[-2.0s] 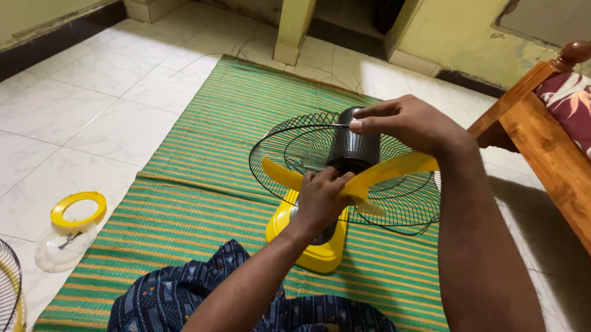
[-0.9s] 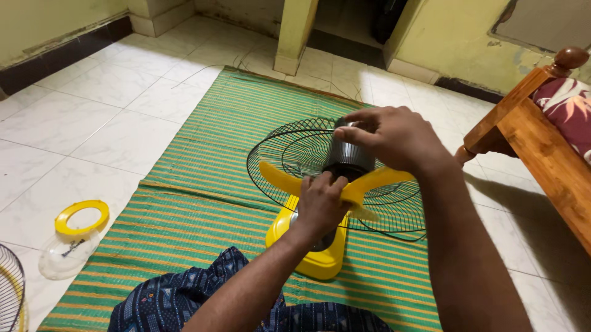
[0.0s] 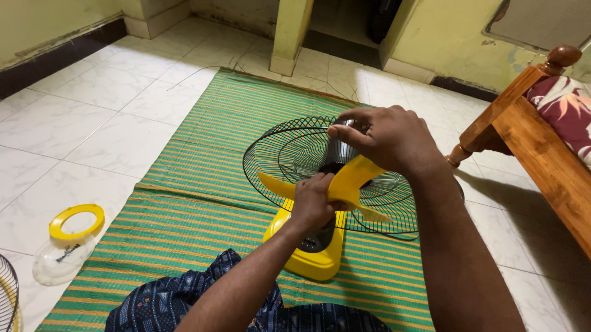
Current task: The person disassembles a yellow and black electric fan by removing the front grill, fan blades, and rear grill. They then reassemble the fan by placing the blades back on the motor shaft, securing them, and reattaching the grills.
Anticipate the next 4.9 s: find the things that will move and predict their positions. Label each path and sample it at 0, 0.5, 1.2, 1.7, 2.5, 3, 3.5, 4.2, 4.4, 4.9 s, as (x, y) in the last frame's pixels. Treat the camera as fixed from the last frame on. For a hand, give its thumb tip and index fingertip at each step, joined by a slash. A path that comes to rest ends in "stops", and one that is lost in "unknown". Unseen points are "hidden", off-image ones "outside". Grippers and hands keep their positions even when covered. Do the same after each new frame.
left hand: (346, 206)/(339, 184) (342, 205)/(336, 184) (339, 204)/(338, 185) (335, 206)/(337, 184) (358, 127)/(364, 119) (352, 122)/(354, 120) (351, 122)/(353, 121) (347, 122)/(352, 121) (347, 122)/(350, 121) (352, 120)/(353, 121)
right hand: (332, 132)/(343, 122) (331, 132)/(344, 124) (329, 131)/(340, 121) (390, 205)/(394, 197) (335, 203)/(354, 195) (341, 202)/(360, 190) stops

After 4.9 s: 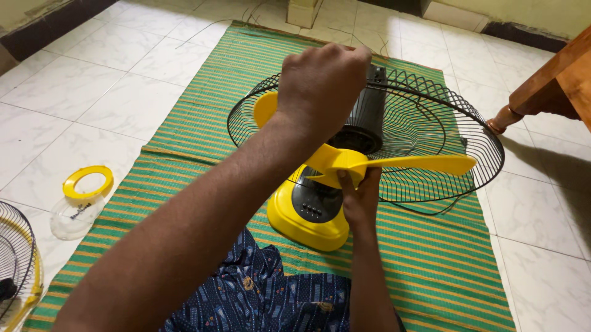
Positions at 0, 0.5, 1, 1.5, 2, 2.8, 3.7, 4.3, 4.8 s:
left hand: (347, 67)/(349, 69) (349, 68)/(352, 70) (351, 68)/(354, 70) (352, 68)/(354, 68) (351, 68)/(354, 67) (335, 70)/(324, 12) (314, 101)/(310, 53) (317, 106)/(310, 56) (321, 108)/(311, 57)
right hand: (340, 169)/(359, 157) (340, 173)/(359, 163) (344, 175)/(359, 163) (343, 177)/(357, 167) (339, 178)/(353, 166) (367, 194)/(393, 165) (315, 194)/(324, 174) (321, 180)/(328, 164) (319, 179)/(334, 164)

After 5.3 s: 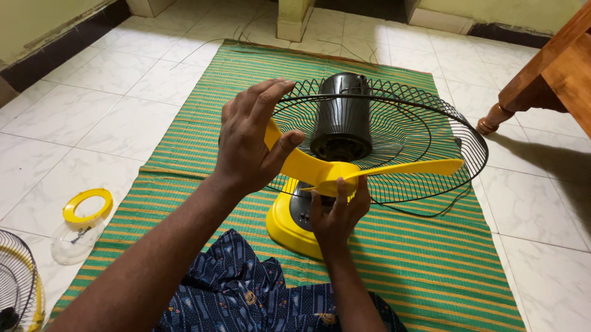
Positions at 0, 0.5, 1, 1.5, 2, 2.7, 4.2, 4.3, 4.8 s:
right hand: (314, 191)/(339, 179) (331, 186)/(356, 179) (339, 184)/(340, 173) (337, 185)/(339, 176) (336, 186)/(339, 176) (334, 187)/(335, 178) (343, 190)/(334, 177) (348, 191)/(333, 177) (347, 199)/(372, 183)

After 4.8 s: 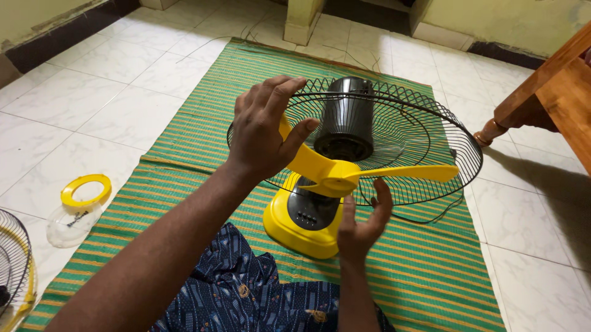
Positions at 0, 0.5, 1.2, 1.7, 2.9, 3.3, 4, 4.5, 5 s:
right hand: (347, 199)/(372, 184) (295, 214)/(303, 199) (278, 232)/(297, 209) (312, 210)/(327, 189) (327, 204)/(371, 184) (259, 255)/(261, 240) (311, 208)/(332, 187) (296, 210)/(336, 184) (320, 204)/(343, 183)

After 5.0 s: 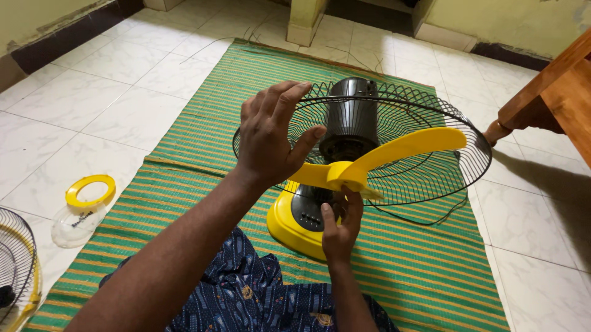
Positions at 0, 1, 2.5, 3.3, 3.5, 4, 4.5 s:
right hand: (323, 206)/(346, 185) (346, 202)/(348, 186) (341, 198)/(366, 184) (332, 181)/(368, 171) (334, 182)/(367, 171) (370, 188)/(343, 172) (353, 191)/(354, 182)

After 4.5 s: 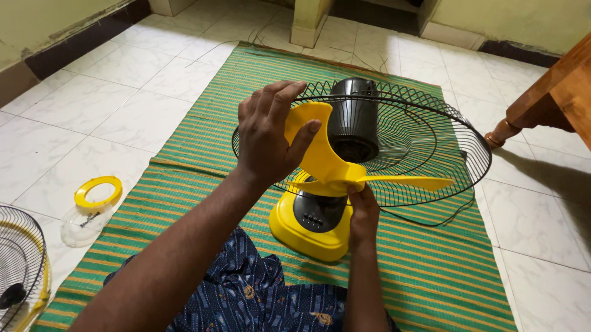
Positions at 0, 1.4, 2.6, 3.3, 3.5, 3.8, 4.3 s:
yellow three-blade fan propeller: (344, 178) (345, 174) (340, 169) (320, 167) (326, 170) (339, 175) (338, 176)
left hand: (318, 122)/(301, 84) (322, 126)/(303, 82) (288, 128)/(293, 82) (294, 179)/(292, 145) (318, 181)/(310, 140) (336, 174)/(331, 161) (334, 168)/(332, 163)
right hand: (352, 190)/(353, 181) (315, 201)/(370, 177) (322, 172)/(363, 154) (414, 144)/(428, 122) (352, 85)/(369, 53) (327, 93)/(341, 83) (327, 99)/(340, 87)

